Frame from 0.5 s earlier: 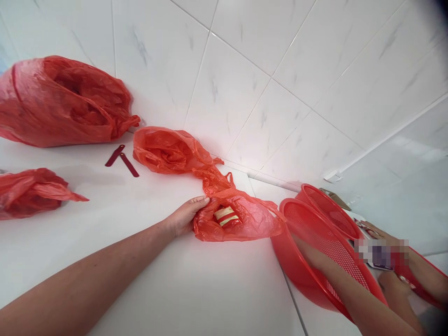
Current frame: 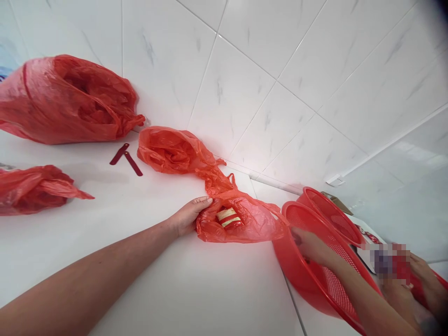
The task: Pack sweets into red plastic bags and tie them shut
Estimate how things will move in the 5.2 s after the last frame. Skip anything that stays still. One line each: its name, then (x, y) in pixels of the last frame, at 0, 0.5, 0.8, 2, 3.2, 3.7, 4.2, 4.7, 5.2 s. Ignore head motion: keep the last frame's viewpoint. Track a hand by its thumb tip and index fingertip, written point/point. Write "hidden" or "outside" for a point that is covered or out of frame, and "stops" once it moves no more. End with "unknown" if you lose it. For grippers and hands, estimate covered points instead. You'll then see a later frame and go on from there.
red plastic bag: (239, 219) (237, 219) (233, 219) (236, 218) (251, 211) (244, 220) (246, 264) (238, 252) (231, 253)
red wrapped sweets: hidden (281, 219) (230, 218) (230, 218) hidden hidden hidden hidden hidden
left hand: (215, 200)/(220, 203) (215, 200)/(223, 202) (215, 200)/(221, 203) (215, 200)/(221, 204) (222, 170)/(220, 155) (210, 155)/(217, 154) (282, 220)/(294, 197) (243, 211)/(248, 219) (243, 211)/(245, 218)

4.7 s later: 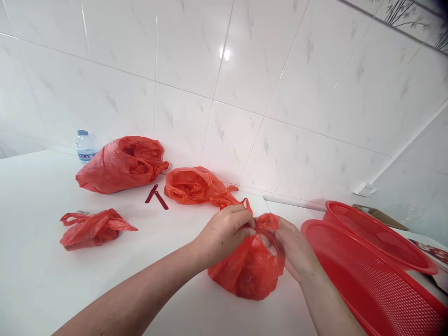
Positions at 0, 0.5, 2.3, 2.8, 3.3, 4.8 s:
red plastic bag: (248, 266) (246, 269) (218, 277) (189, 243) (117, 229) (113, 237)
red plastic bag: (230, 200) (230, 200) (230, 200) (230, 200) (230, 200) (229, 245)
left hand: (249, 229)/(253, 235) (250, 229)/(252, 235) (210, 264)/(214, 273) (168, 238)/(176, 243) (149, 235)/(159, 215) (210, 241)/(218, 224)
right hand: (272, 217)/(261, 233) (263, 233)/(252, 228) (224, 254)/(229, 265) (221, 265)/(221, 249) (228, 240)/(230, 221) (230, 249)/(229, 254)

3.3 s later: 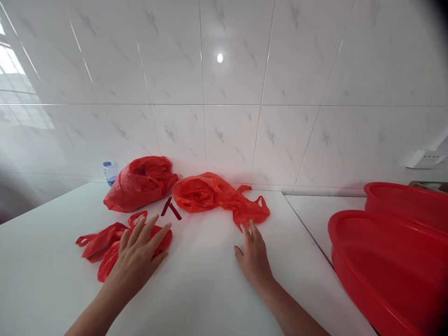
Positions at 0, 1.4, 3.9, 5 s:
red plastic bag: (249, 209) (243, 251) (244, 245) (239, 251)
left hand: (162, 248)/(168, 228) (222, 248)/(228, 229) (224, 242)/(232, 244) (226, 262)/(223, 229)
right hand: (242, 245)/(241, 225) (243, 256)/(242, 261) unknown

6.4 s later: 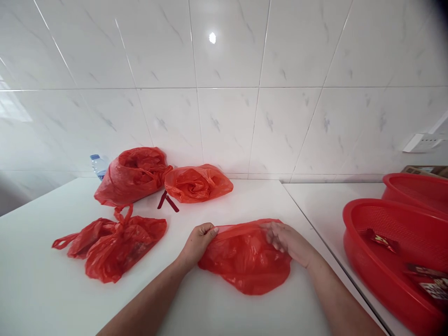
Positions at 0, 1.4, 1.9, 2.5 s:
dark red sweet packets: (382, 241) (382, 241) (350, 228) (324, 217)

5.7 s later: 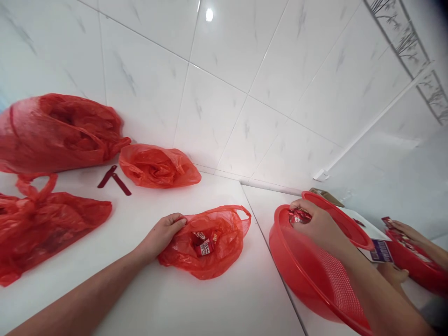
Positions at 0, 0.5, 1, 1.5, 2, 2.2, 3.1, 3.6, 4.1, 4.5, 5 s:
red plastic bag: (206, 243) (203, 242) (204, 241) (205, 243) (210, 207) (210, 204) (238, 237) (245, 251) (244, 247) (241, 250) (239, 252)
shiny red wrapped sweets: (299, 217) (210, 229) (210, 229) (210, 229) hidden hidden hidden hidden hidden hidden hidden
left hand: (188, 220)/(186, 229) (186, 219)/(183, 228) (181, 221)/(182, 215) (166, 257)/(183, 227) (192, 175)/(185, 159) (192, 174)/(186, 157) (243, 171)/(242, 163) (252, 216)/(257, 207) (230, 201)/(236, 206) (230, 201)/(234, 207) (229, 198)/(232, 208)
right hand: (293, 222)/(285, 215) (227, 226)/(224, 204) (238, 212)/(239, 211) (243, 217)/(240, 215) (258, 216)/(256, 217) (266, 211)/(261, 212) (272, 183)/(259, 174) (258, 186)/(250, 206) (261, 191)/(241, 196) (248, 199)/(245, 194) (242, 199)/(246, 205)

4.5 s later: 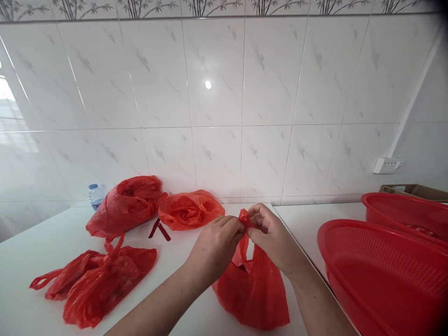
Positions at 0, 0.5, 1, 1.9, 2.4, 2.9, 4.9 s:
red plastic bag: (252, 287) (250, 291) (249, 289) (245, 282) (250, 269) (211, 270) (106, 287)
left hand: (236, 231)/(242, 238) (235, 229)/(240, 239) (233, 232)/(237, 240) (195, 275)/(199, 265) (251, 307)/(251, 256) (190, 274)/(201, 270) (201, 219)/(201, 214)
right hand: (248, 227)/(246, 223) (240, 228)/(249, 234) (248, 230)/(237, 221) (274, 244)/(272, 242) unknown

